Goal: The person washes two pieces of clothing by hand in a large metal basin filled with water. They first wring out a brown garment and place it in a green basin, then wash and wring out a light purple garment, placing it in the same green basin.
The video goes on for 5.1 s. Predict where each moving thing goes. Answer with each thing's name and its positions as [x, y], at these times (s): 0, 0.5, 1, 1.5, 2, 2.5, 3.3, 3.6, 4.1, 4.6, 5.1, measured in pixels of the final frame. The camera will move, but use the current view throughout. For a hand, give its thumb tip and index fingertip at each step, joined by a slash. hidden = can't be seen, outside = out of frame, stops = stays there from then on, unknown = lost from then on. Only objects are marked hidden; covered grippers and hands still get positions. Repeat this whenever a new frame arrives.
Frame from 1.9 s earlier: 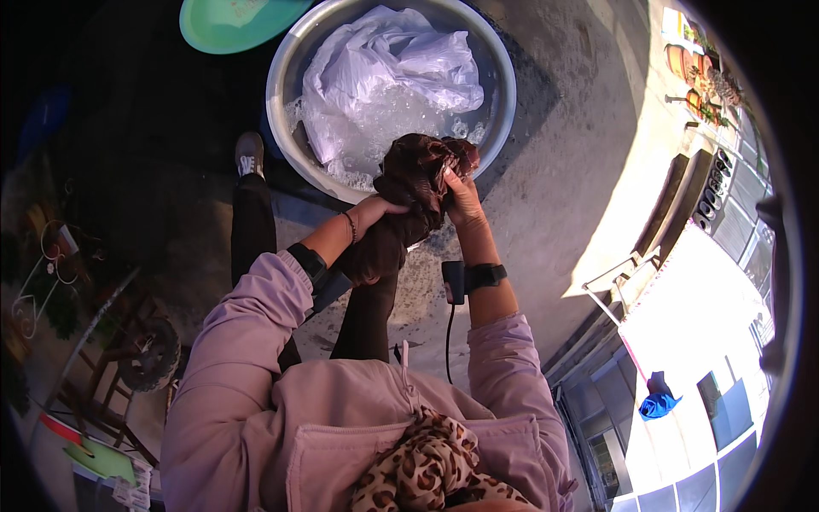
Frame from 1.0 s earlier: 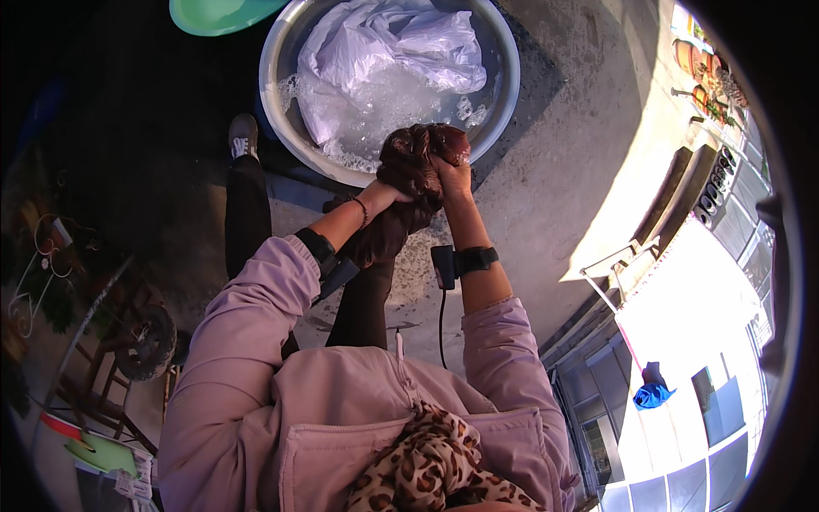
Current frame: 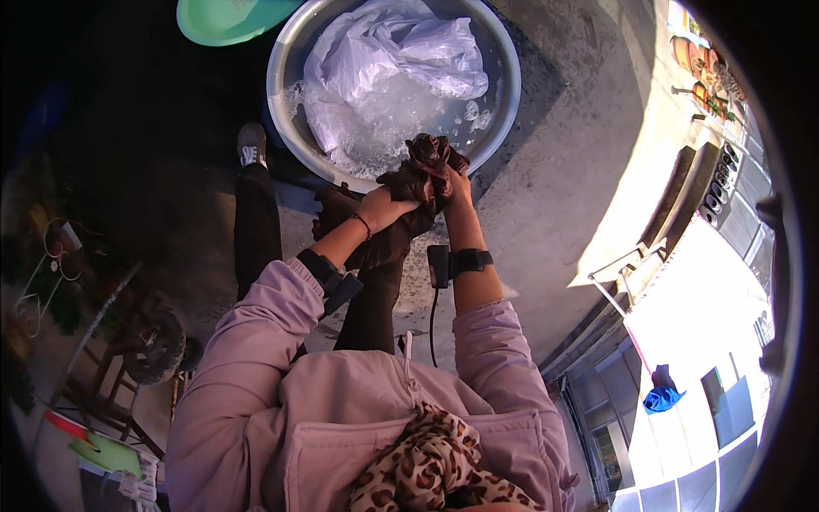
brown garment: [409, 189] [402, 164] [430, 177] [423, 184] [419, 187] [427, 184] [429, 194] [428, 196] [424, 201] [419, 202] [422, 223]
left hand: [414, 204]/[407, 194] [384, 132]/[417, 137] [403, 169]/[436, 185] [413, 194]/[423, 186] [417, 186]/[410, 190] [444, 207]/[416, 137] [430, 215]/[439, 171] [430, 219]/[429, 176] [427, 227]/[425, 165] [409, 213]/[430, 159] [432, 233]/[432, 174]
right hand: [442, 158]/[442, 153] [467, 233]/[459, 167] [487, 160]/[447, 133] [455, 169]/[446, 144] [433, 162]/[452, 145] [450, 160]/[457, 153] [453, 151]/[446, 144] [436, 154]/[435, 148] [429, 152]/[437, 156] [514, 141]/[462, 113] [448, 167]/[444, 164]

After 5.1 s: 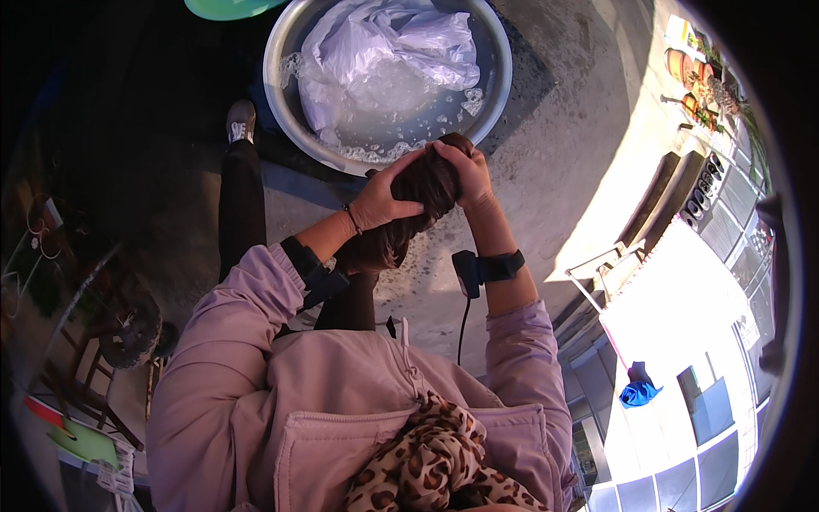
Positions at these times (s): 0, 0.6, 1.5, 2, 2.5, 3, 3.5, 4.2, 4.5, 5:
brown garment: [412, 196] [417, 192] [414, 186] [434, 200] [509, 237] [460, 184] [516, 124] [564, 130] [554, 153] [534, 171]
left hand: [422, 206]/[425, 150] [426, 208]/[410, 164] [425, 203]/[408, 164] [429, 218]/[422, 133] [488, 266]/[509, 146] [425, 78]/[496, 122] [530, 135]/[554, 102] [521, 244]/[548, 214] [514, 261]/[539, 239] [495, 276]/[523, 259]
right hand: [441, 144]/[436, 141] [422, 148]/[423, 157] [418, 145]/[429, 151] [474, 172]/[454, 167] [550, 240]/[555, 219] [436, 320]/[459, 319] [576, 219]/[569, 203] unknown

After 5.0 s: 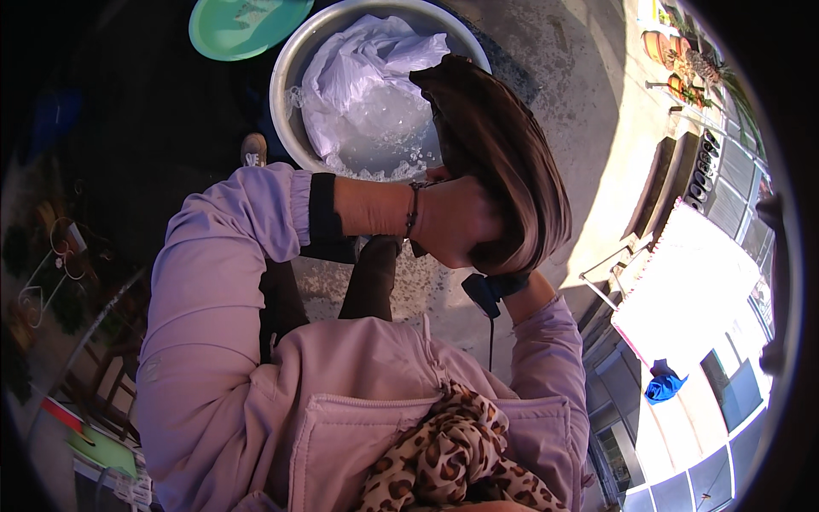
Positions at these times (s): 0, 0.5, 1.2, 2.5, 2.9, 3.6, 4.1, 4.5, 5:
brown garment: [499, 160] [498, 169] [478, 168] [245, 14] [235, 23] [240, 10] stops
left hand: [476, 255]/[499, 236] [473, 266]/[495, 247] [454, 252]/[468, 233] [239, 3]/[222, 13] [224, 16]/[217, 6] [216, 111]/[217, 111] [317, 114]/[315, 113] [276, 121]/[279, 122] [307, 119]/[310, 121]

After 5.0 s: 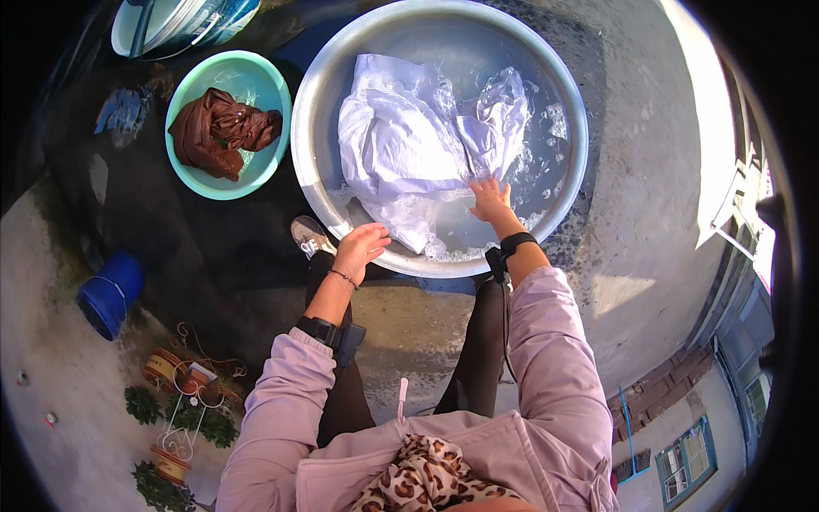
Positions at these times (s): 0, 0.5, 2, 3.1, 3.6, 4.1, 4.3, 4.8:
light purple garment: [422, 145] [419, 150] [429, 173] [433, 191] [429, 186] [434, 194] [437, 192] [443, 189]
left hand: [376, 231]/[381, 227] [358, 233]/[364, 228] [418, 212]/[412, 210] [367, 176]/[360, 172] [379, 178]/[374, 174] [386, 188]/[367, 200] [395, 208]/[396, 203] [409, 204]/[397, 209]
right hand: [472, 210]/[472, 186] [456, 117]/[470, 105] [470, 204]/[460, 193] [459, 163]/[486, 149] [453, 147]/[468, 143] [438, 202]/[442, 192] [449, 194]/[447, 182] [457, 222]/[466, 177]

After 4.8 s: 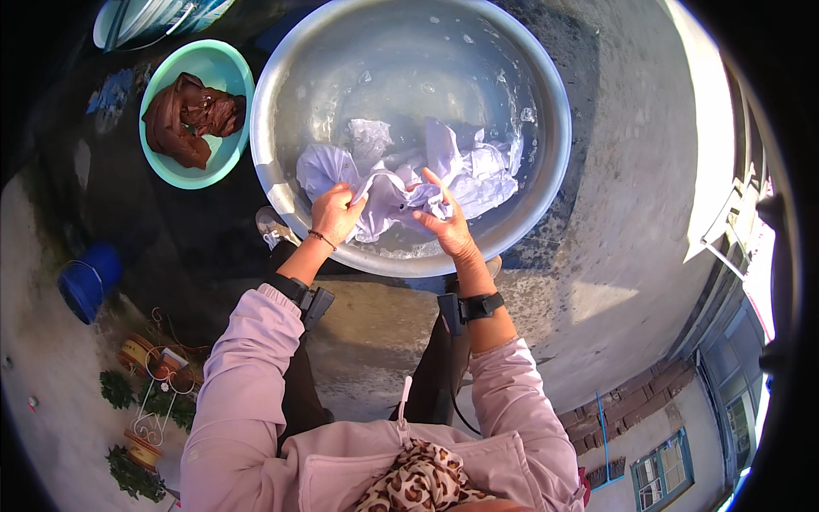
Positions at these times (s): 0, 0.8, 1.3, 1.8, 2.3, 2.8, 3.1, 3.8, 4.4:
light purple garment: [402, 183] [403, 179] [403, 190] [467, 344] hidden [430, 159] [414, 116] [407, 117] [410, 140]
left hand: [364, 199]/[352, 203] [218, 286]/[211, 274] [230, 344]/[228, 338] [239, 362]/[239, 358] [244, 353]/[245, 350] [251, 393]/[252, 391] [254, 418]/[255, 416] [246, 424]/[247, 421] [240, 395]/[240, 391]
right hand: [412, 220]/[426, 171] [406, 174]/[422, 149] [458, 186]/[464, 178] [643, 403]/[650, 363] unknown

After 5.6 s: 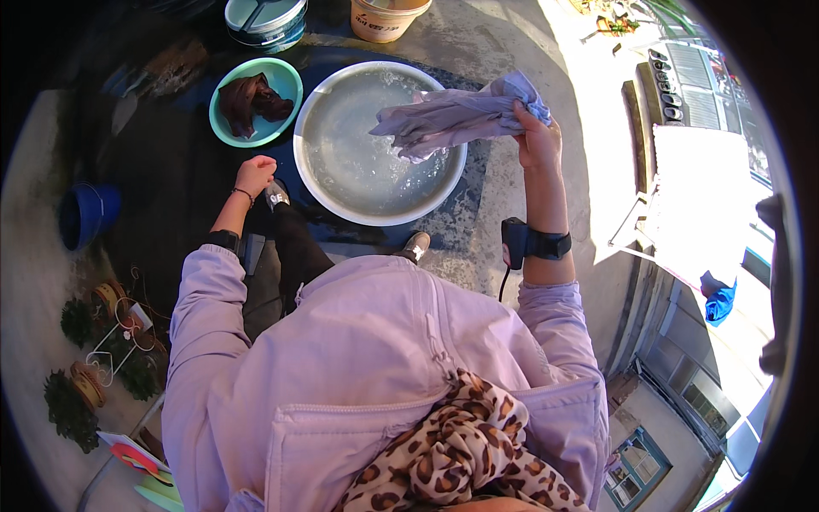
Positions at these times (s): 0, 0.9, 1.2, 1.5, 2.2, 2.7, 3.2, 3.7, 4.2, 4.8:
light purple garment: [461, 116] [427, 136] [419, 147] [430, 143] [416, 139] [414, 132] [413, 127] [417, 138] [413, 132] [410, 138]
left hand: [275, 164]/[275, 163] [415, 120]/[444, 156] [418, 137]/[433, 142] [415, 138]/[428, 145] [405, 149]/[417, 154] [426, 130]/[434, 130] [423, 120]/[421, 129] [428, 140]/[429, 139] [424, 137]/[412, 148] [418, 140]/[406, 152]
right hand: [514, 103]/[517, 97] [445, 155]/[451, 136] [416, 176]/[424, 154] [406, 184]/[407, 157] [397, 182]/[397, 170] [447, 152]/[443, 144] [411, 139]/[401, 135] [401, 154]/[389, 149] [394, 154]/[385, 151] [387, 156]/[374, 154]

